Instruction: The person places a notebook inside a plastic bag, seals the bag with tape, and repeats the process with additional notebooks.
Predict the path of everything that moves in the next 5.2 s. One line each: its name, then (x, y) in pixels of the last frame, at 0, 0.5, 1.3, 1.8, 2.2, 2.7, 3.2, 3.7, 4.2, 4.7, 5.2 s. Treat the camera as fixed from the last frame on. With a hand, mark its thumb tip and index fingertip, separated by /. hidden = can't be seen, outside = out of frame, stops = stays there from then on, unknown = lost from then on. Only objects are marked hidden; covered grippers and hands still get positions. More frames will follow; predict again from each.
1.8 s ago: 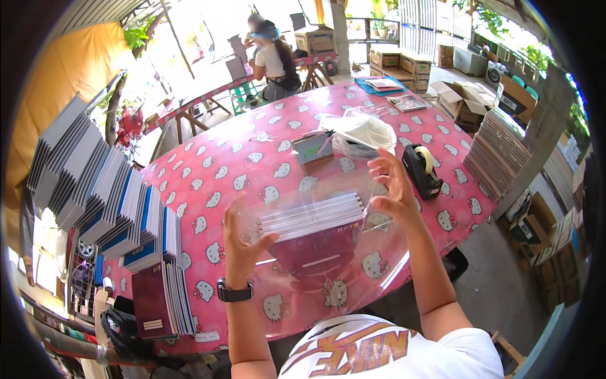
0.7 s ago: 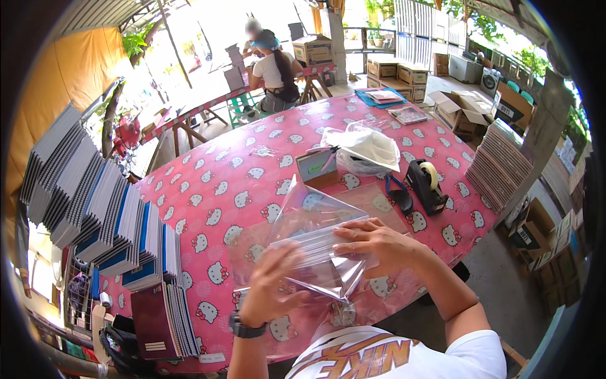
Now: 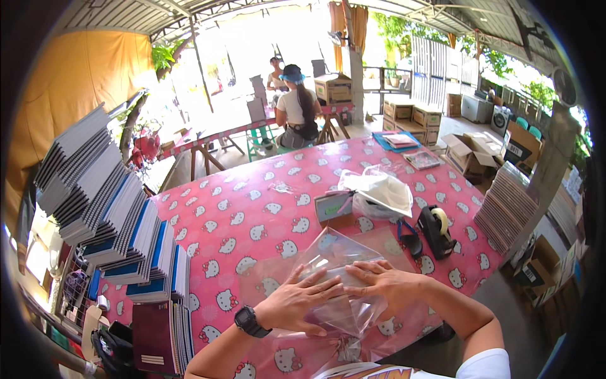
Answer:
plastic-wrapped bundle of notebooks: (336, 301) (339, 298) (344, 290) (344, 287) (340, 298) (332, 294) (334, 293) (339, 296) (342, 301) (339, 300) (336, 296)
left hand: (324, 332)/(344, 286) (326, 333)/(345, 287) (318, 336)/(337, 295) (318, 330)/(339, 290) (322, 331)/(347, 289) (304, 312)/(315, 289) (289, 277)/(288, 264) (316, 283)/(317, 271) (319, 306)/(330, 285) (317, 304)/(325, 295) (322, 277)/(316, 272)
right hand: (379, 320)/(343, 289) (375, 328)/(342, 296) (444, 237)/(448, 239) (413, 239)/(416, 246) (326, 287)/(340, 284) (376, 302)/(374, 284) (342, 253)/(344, 253) (356, 251)/(348, 228) (368, 303)/(353, 288) (359, 294)/(352, 285) (345, 259)/(353, 247)

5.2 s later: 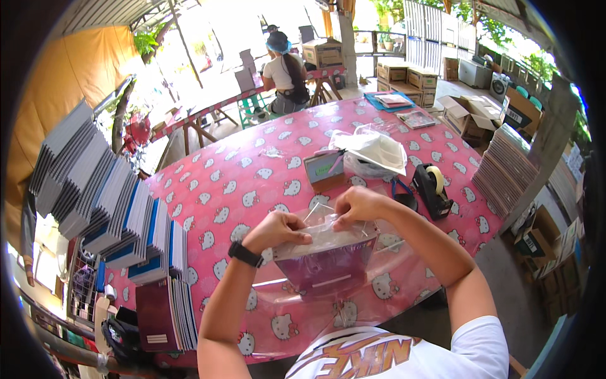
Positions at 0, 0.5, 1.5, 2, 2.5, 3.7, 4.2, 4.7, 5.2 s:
plastic-wrapped bundle of notebooks: (327, 258) (328, 250) (329, 255) (331, 253) (330, 256) (328, 258) (475, 208) (537, 114) (528, 135)
left hand: (310, 238)/(305, 234) (305, 216)/(302, 215) (330, 300)/(329, 296) (325, 292)/(290, 281) (322, 293)/(289, 282) (312, 272)/(299, 262) (414, 253)/(393, 219) (407, 245)/(384, 223) (350, 267)/(324, 255)
right hand: (333, 218)/(342, 205) (332, 215)/(335, 212) (346, 298)/(348, 295) (340, 273)/(346, 267) (442, 196)/(443, 202) (353, 260)/(358, 254) (479, 243)/(483, 212) (530, 131)/(533, 111) (511, 149)/(514, 129)

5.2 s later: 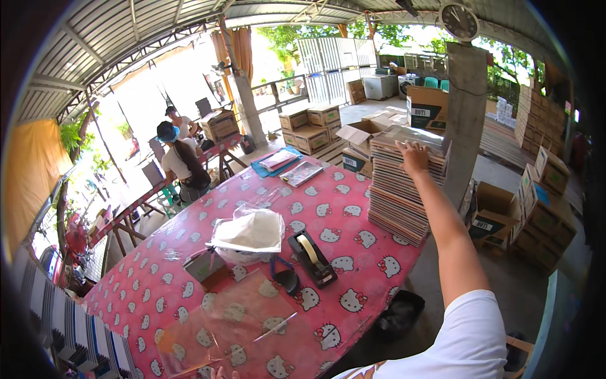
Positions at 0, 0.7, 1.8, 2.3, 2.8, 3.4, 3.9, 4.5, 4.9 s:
plastic-wrapped bundle of notebooks: (409, 145) (365, 192) stops
bundle of spiral notebooks with maroon and blue covers: outside outside outside outside outside outside outside (198, 370) (205, 372)
left hand: (241, 356)/(217, 350) outside/(205, 377) unknown
right hand: (402, 166)/(398, 141) (293, 318)/(280, 303) outside outside outside outside outside outside/(229, 363) outside/(224, 345)

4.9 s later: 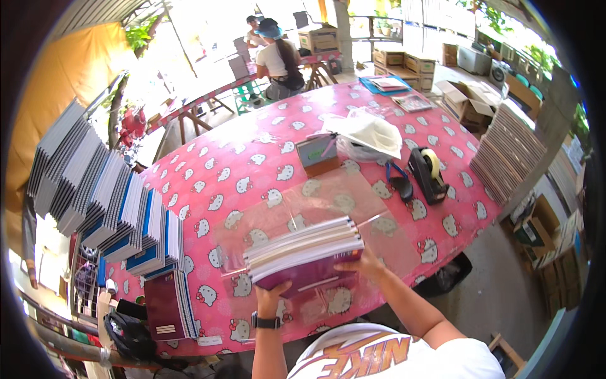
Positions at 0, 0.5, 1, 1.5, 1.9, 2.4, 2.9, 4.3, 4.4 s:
bundle of spiral notebooks with maroon and blue covers: (305, 258) (306, 257) (312, 254) (320, 255) (332, 273) (298, 239) (313, 271) (300, 240) (302, 240)
left hand: (290, 281)/(274, 262) (292, 290)/(279, 271) (286, 279)/(274, 261) (303, 286)/(284, 266) (299, 295)/(283, 274) (279, 260)/(262, 243) (302, 303)/(291, 286) (262, 251)/(269, 253) (263, 251)/(271, 253)
right hand: (334, 270)/(338, 228) (341, 265)/(346, 176) (264, 302)/(232, 237) (376, 229)/(362, 250) (377, 235)/(359, 258) (353, 241)/(349, 195) (343, 279)/(341, 256) (374, 226)/(382, 223) (384, 227)/(391, 226)

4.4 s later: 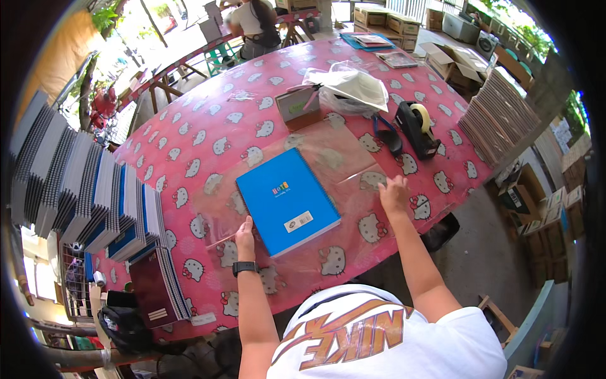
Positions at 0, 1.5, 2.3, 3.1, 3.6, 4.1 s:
clear plastic wrapping sheet: (295, 208) (280, 207) (279, 211) stops
left hand: (248, 216)/(256, 218) (288, 213)/(251, 213) (252, 219)/(255, 219) (225, 246)/(215, 246) (261, 239)/(252, 233) (225, 250)/(223, 253)
right hand: (375, 185)/(382, 183) (312, 213)/(311, 209) (307, 193)/(313, 183) unknown

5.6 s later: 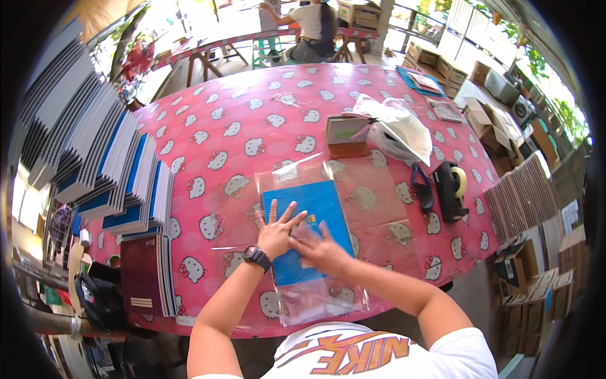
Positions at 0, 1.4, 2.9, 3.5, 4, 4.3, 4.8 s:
right hand: (307, 269)/(296, 242) (423, 207)/(419, 214) (429, 235)/(430, 230) (327, 178)/(328, 174) (324, 186)/(324, 185) (324, 186)/(323, 186) (329, 183)/(328, 180)

